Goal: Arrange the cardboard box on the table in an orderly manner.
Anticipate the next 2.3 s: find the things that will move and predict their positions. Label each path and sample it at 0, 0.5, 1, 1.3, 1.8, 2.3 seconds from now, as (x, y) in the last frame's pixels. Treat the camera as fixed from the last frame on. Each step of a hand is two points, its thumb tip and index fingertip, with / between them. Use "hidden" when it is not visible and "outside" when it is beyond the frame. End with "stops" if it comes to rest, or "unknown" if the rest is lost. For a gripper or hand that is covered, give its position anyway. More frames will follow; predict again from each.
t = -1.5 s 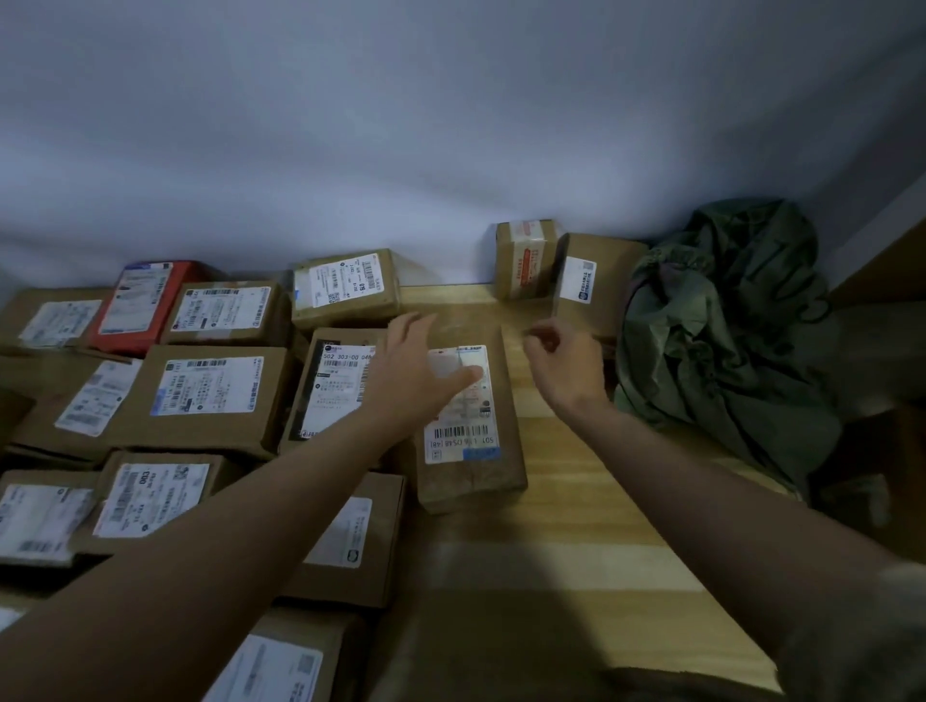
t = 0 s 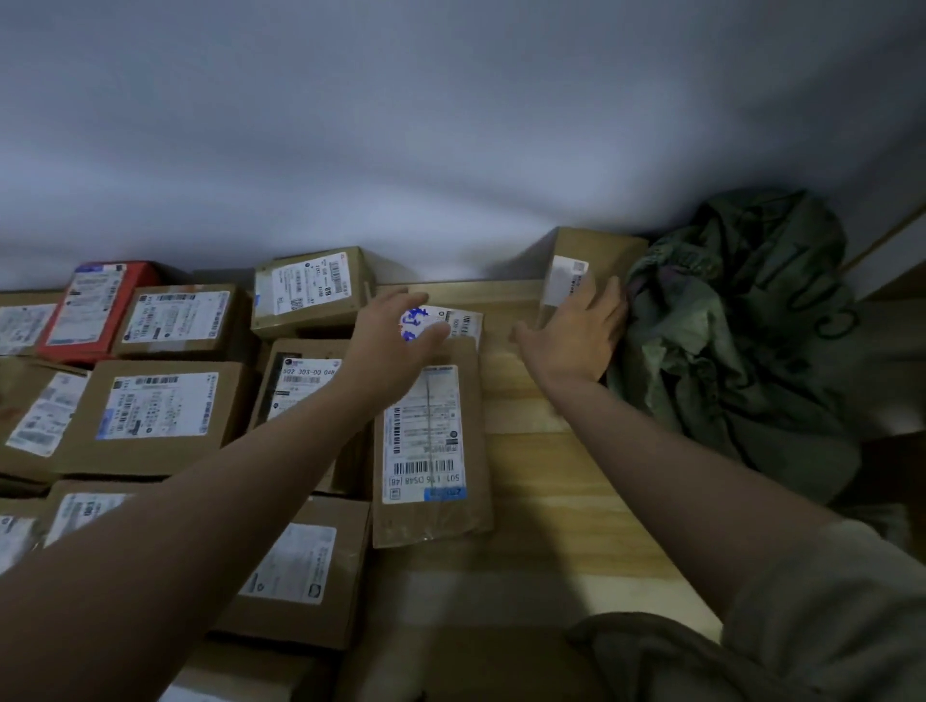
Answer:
small cardboard box with red-printed tape and blue-marked label: (438, 326) (443, 328) (419, 320) stops
larger cardboard box with red-and-white tape: (590, 279) (577, 302) (537, 309) (550, 360) (524, 490) (500, 522)
long cardboard box with white and blue label: (430, 439) (430, 439) (430, 439) (430, 439) (419, 459) (383, 529)
left hand: (448, 325)/(430, 295) (459, 353)/(451, 329) (503, 342)/(508, 338) (476, 346)/(512, 361) (444, 492)/(442, 456) (317, 536)/(336, 504)
right hand: (517, 321)/(591, 275) (510, 329)/(596, 264) (557, 299)/(563, 281) (571, 332)/(556, 309) (545, 492)/(556, 431) (525, 518)/(577, 454)

